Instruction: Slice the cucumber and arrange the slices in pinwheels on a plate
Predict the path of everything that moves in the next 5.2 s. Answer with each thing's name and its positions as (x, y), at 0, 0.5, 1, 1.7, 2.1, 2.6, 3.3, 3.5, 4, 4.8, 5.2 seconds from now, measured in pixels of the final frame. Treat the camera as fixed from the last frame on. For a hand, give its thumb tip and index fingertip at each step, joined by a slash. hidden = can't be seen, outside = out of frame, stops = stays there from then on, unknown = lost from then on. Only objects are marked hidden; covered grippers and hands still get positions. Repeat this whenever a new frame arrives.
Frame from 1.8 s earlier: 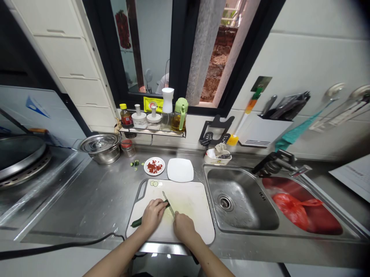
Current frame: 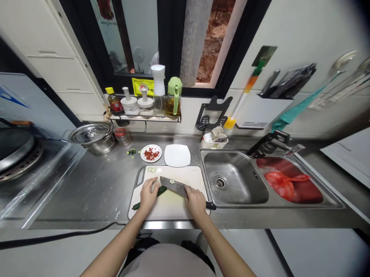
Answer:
steel kitchen knife with black handle: (182, 190) (184, 193) (185, 192) (185, 190) (185, 190) (183, 187) (177, 183) (174, 185) (172, 189) (170, 190) (172, 194)
round cucumber slice: (172, 182) (170, 184) (156, 173) (156, 168) stops
left hand: (157, 182)/(158, 178) (169, 184)/(171, 182) (155, 173)/(155, 172) (153, 170)/(154, 169) (152, 171)/(152, 169) (155, 175)/(155, 174) (162, 190)/(164, 186) stops
right hand: (188, 195)/(186, 187) (188, 198)/(185, 188) (192, 199)/(189, 189) (192, 197)/(189, 188) (191, 196)/(189, 188) (189, 192)/(188, 188) (180, 189)/(179, 189) (178, 190)/(176, 188) (175, 193)/(175, 195) (174, 197)/(174, 198) (178, 203)/(177, 203)

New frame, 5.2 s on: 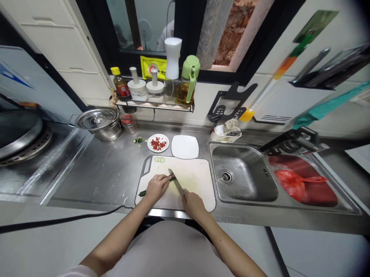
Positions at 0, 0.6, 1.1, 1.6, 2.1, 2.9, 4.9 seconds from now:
steel kitchen knife with black handle: (179, 186) (175, 181) (177, 186) (174, 181) (178, 189) (175, 182) (190, 188)
right hand: (184, 195)/(183, 195) (181, 190)/(179, 189) (183, 196)/(182, 195) (180, 189)/(178, 189) (184, 198)/(182, 197) (180, 191)/(178, 190) (197, 196)/(195, 184)

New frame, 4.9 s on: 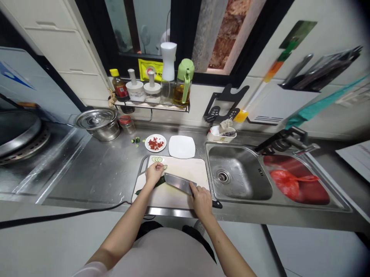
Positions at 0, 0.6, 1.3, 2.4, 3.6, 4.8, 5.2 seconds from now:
steel kitchen knife with black handle: (186, 186) (189, 185) (188, 184) (180, 179) (173, 182) stops
right hand: (193, 194)/(191, 183) (195, 192)/(193, 182) (195, 191)/(193, 182) (184, 185)/(183, 185) (178, 190)/(177, 190) stops

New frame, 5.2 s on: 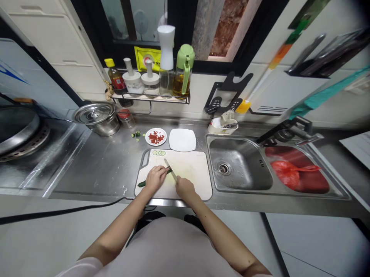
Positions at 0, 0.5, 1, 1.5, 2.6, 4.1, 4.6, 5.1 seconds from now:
steel kitchen knife with black handle: (173, 174) (174, 176) (172, 173) (176, 178) (175, 177) (183, 175) (186, 175) (187, 174)
left hand: (167, 171)/(169, 169) (167, 171)/(170, 169) (166, 171)/(169, 169) (167, 171)/(170, 169) (166, 171)/(169, 170) (164, 168)/(166, 163) (172, 164)/(173, 160) (168, 159)/(168, 159)
right hand: (179, 182)/(178, 182) (180, 184)/(178, 183) (178, 181)/(176, 180) (182, 188)/(180, 187) (181, 187)/(179, 186) (187, 183)/(186, 178) (190, 184)/(188, 173) (192, 184)/(191, 173)

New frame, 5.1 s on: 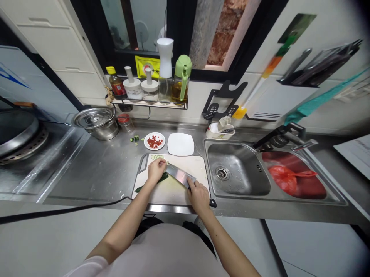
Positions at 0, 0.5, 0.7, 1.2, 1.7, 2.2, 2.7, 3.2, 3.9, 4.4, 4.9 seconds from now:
steel kitchen knife with black handle: (185, 178) (189, 179) (188, 179) (188, 178) (186, 178) (179, 178) (174, 179) (172, 179) (170, 177) (171, 178) (171, 181)
round cucumber slice: (168, 164) (164, 158) stops
left hand: (166, 163)/(166, 163) (162, 157)/(163, 155) (162, 157)/(163, 155) (161, 157)/(162, 156) (161, 172)/(162, 172) (162, 177)/(165, 174) (164, 177)/(167, 174) stops
right hand: (190, 189)/(188, 178) (192, 189)/(191, 178) (192, 188)/(191, 178) (192, 187)/(191, 177) (190, 183)/(189, 185) (183, 183)/(183, 186) (179, 184)/(179, 186) (177, 186)/(177, 187) (175, 184)/(175, 184) (177, 187)/(176, 188) (178, 190)/(176, 190)

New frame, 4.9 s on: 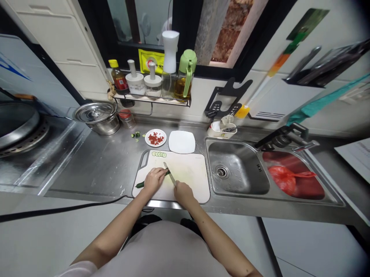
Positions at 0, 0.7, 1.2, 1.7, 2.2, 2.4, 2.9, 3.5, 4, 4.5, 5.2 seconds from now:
steel kitchen knife with black handle: (172, 178) (172, 177) (171, 174) (172, 176) (170, 172) (171, 174) (176, 177) (184, 177) (186, 180) (191, 181) (190, 179)
round cucumber slice: hidden hidden hidden hidden hidden hidden (172, 171) (172, 168) (172, 170) (164, 156) (167, 155)
left hand: (165, 173)/(168, 171) (165, 173)/(168, 171) (165, 173)/(168, 171) (165, 173)/(168, 171) (165, 173)/(168, 171) (165, 173)/(168, 171) (165, 172)/(167, 171) (169, 167)/(169, 163) (173, 169)/(173, 169) (162, 156)/(163, 155) (165, 154)/(166, 155)
right hand: (178, 186)/(176, 187) (177, 186)/(175, 186) (176, 183)/(174, 182) (176, 184)/(175, 184) (175, 181)/(173, 180) (176, 181)/(174, 181) (182, 184)/(181, 185) (190, 183)/(187, 174) (193, 186)/(190, 177) (197, 189)/(195, 180) (196, 188)/(195, 179)

